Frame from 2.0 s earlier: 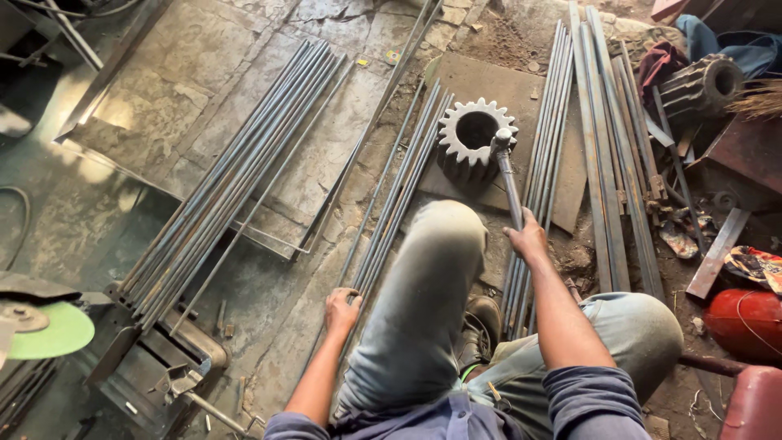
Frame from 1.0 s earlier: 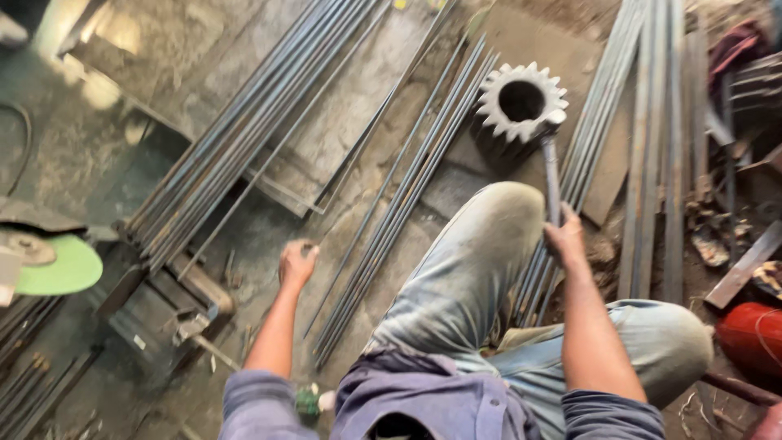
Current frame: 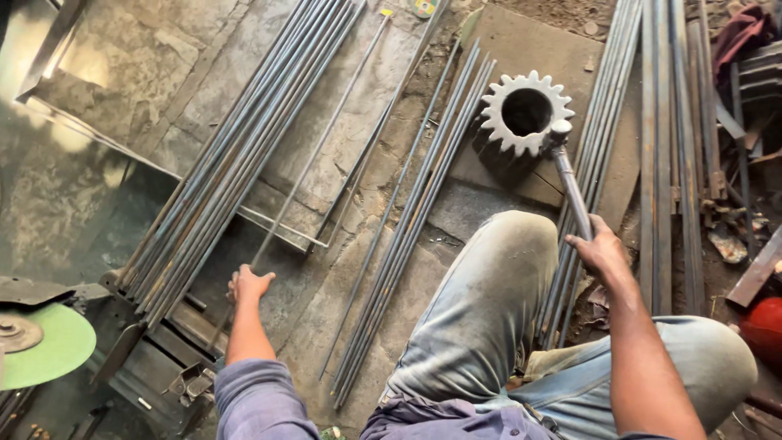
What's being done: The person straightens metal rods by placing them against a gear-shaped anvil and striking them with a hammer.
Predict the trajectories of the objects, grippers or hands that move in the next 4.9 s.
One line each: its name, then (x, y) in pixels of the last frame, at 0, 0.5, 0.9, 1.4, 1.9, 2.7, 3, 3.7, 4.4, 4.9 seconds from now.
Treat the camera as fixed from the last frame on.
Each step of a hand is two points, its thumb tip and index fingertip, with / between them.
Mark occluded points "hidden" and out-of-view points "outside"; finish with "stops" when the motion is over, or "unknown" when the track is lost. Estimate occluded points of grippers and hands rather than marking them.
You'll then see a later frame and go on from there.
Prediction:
metal hammer: (569, 183) (576, 179) (575, 196) (571, 211) (560, 218) (571, 213) (570, 218) (562, 183) (572, 212) (765, 143)
thin metal rod: (299, 181) (353, 182) (394, 158) (508, 126) (507, 129) (494, 150) (510, 140) (678, 136) (512, 146) (493, 158)
left hand: (276, 272)/(246, 260) (320, 294)/(305, 297) (353, 294)/(346, 306) (432, 256)/(427, 241) (419, 278)/(415, 275) (397, 289)/(388, 281) (423, 262)/(416, 270) (717, 186)/(742, 220) (476, 228)/(473, 246) (424, 286)/(419, 299)
right hand: (566, 239)/(589, 218) (570, 240)/(591, 218) (568, 245)/(584, 230) (563, 258)/(580, 244) (568, 266)/(575, 242) (562, 248)/(569, 240) (559, 251)/(565, 243) (571, 243)/(564, 232) (571, 253)/(571, 260) (705, 203)/(659, 191)

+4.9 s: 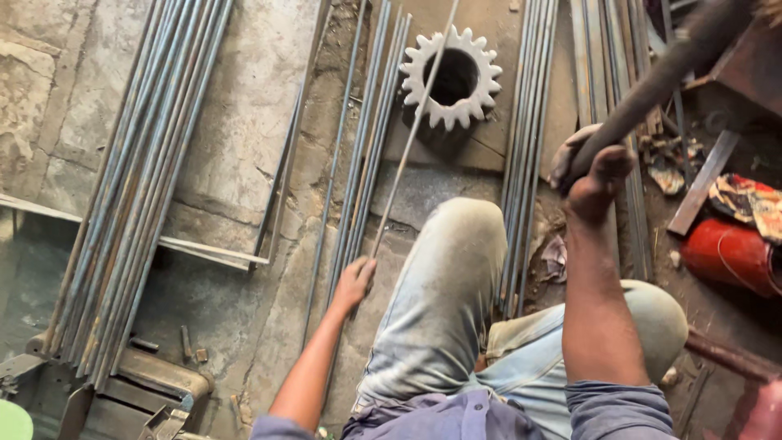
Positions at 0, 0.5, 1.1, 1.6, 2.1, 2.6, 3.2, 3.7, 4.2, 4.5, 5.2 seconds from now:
metal hammer: (660, 79) (489, 94) (496, 133) (491, 110) (488, 118) (499, 134) (512, 62) (491, 128) (491, 137) (492, 139) (486, 124)
thin metal rod: (419, 116) (412, 140) (414, 128) (545, 119) (532, 94) (421, 96) (392, 182) (411, 124) (431, 106) (502, 112) (570, 78)
left hand: (373, 262)/(371, 274) (358, 300)/(357, 308) (376, 252)/(375, 265) (544, 157)/(573, 179) (522, 145)/(559, 170) (378, 225)/(380, 236) (334, 338)/(338, 345) (347, 301)/(344, 297) (397, 246)/(400, 249) (477, 247)/(500, 213) (575, 198)/(606, 194)
right hand: (609, 151)/(569, 140) (485, 156)/(498, 158) (488, 195)/(499, 191) (493, 189)/(506, 172) (490, 193)/(500, 179) (482, 197)/(489, 196) (497, 134)/(500, 129) (496, 193)/(504, 180) (499, 200)/(509, 187) (491, 202)/(504, 194) (496, 186)/(493, 181)

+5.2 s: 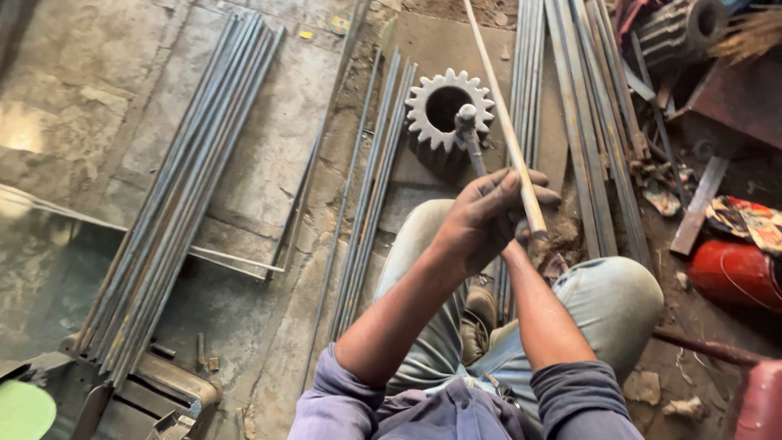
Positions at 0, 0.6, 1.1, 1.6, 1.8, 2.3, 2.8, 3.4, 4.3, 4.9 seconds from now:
metal hammer: (474, 153) (470, 154) (482, 158) (511, 95) (456, 137) (477, 162) (474, 146) (480, 161) (469, 134) (482, 158)
thin metal rod: (495, 88) (512, 93) (414, 145) (404, 178) (404, 184) (401, 169) (496, 115) (429, 154) (397, 181) (289, 187)
left hand: (511, 177)/(540, 177) (520, 138)/(549, 164) (395, 238)/(401, 245) (366, 310)/(368, 310) (361, 323)/(363, 325) (374, 269)/(375, 279) (494, 141)/(519, 156) (427, 158)/(439, 168) (349, 316)/(351, 322) (297, 226)/(313, 239)
right hand: (487, 207)/(485, 202) (480, 212)/(479, 207) (476, 212)/(481, 209) (484, 145)/(486, 138) (477, 186)/(480, 178) (492, 221)/(498, 211) (480, 208)/(497, 183) (480, 214)/(488, 213) (479, 192)/(485, 179) (491, 214)/(496, 204)

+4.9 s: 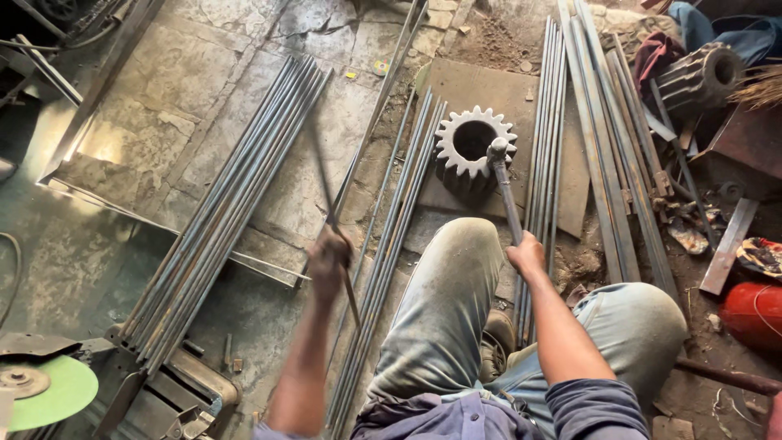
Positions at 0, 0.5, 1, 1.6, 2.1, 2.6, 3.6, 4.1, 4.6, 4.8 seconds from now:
metal hammer: (506, 193) (512, 193) (510, 197) (506, 188) (502, 193) (496, 178) (517, 150) (490, 167) (495, 189) (495, 188)
thin metal rod: (328, 202) (272, 133) (415, 162) (427, 198) (450, 177) (520, 142) (437, 191) (426, 217) (435, 171) (440, 151)
left hand: (331, 237)/(344, 250) (181, 149)/(212, 116) (400, 180)/(405, 175) (364, 312)/(374, 319) (423, 245)/(435, 251) (516, 177)/(538, 182) (379, 302)/(381, 313) (354, 362)/(356, 371) (379, 300)/(372, 290) (393, 270)/(392, 277)
right hand: (512, 247)/(518, 238) (512, 247)/(520, 237) (510, 248)/(519, 237) (508, 247)/(511, 240) (508, 248)/(514, 239) (494, 240)/(501, 228) (501, 214)/(508, 217) (497, 218)/(504, 204) (511, 247)/(518, 237) (506, 247)/(514, 237)

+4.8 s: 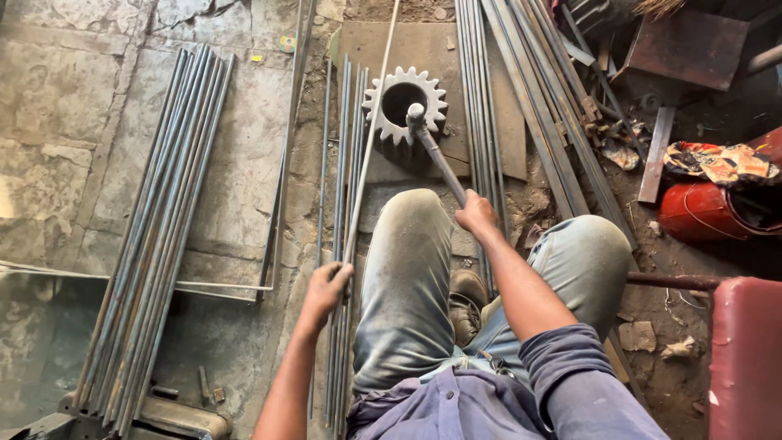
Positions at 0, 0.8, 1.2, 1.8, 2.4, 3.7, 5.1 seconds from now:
metal hammer: (439, 156) (431, 150) (428, 152) (437, 168) (440, 106) (442, 161) (441, 150)
thin metal rod: (371, 132) (443, 83) (442, 66) (373, 130) (389, 130) (366, 157) (373, 146)
left hand: (352, 267)/(354, 274) (462, 153)/(491, 149) (456, 107)/(494, 132) (350, 271)/(356, 287) (380, 208)/(373, 207) (344, 275)/(355, 281) (365, 232)/(372, 238)
right hand: (462, 213)/(467, 201) (450, 213)/(456, 198) (454, 219)/(459, 207) (446, 218)/(454, 209) (448, 163)/(448, 172) (458, 211)/(463, 205) (448, 197)/(457, 203)

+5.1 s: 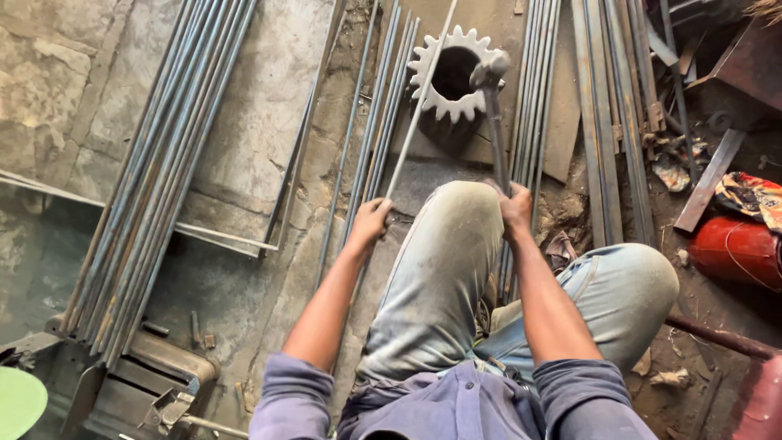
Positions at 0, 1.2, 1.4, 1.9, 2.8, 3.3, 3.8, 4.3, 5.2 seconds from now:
metal hammer: (495, 125) (471, 96) (481, 127) (482, 139) (476, 124) (479, 134) (478, 140) (501, 123) (487, 123)
thin metal rod: (420, 104) (391, 185) (390, 182) (427, 100) (607, 77) (623, 73) (443, 89) (453, 29) (457, 36)
left hand: (392, 200)/(397, 208) (334, 342)/(336, 341) (336, 332)/(334, 326) (378, 243)/(377, 250) (615, 177)/(654, 163) (629, 143)/(646, 188) (376, 254)/(385, 267) (418, 147)/(413, 150) (435, 124)/(427, 132)
right hand: (490, 180)/(496, 187) (478, 142)/(488, 154) (483, 179)/(492, 180) (490, 197)/(504, 190) (486, 179)/(500, 171) (482, 181)/(499, 173) (478, 197)/(490, 197) (489, 185)/(493, 185) (490, 166)/(494, 186)

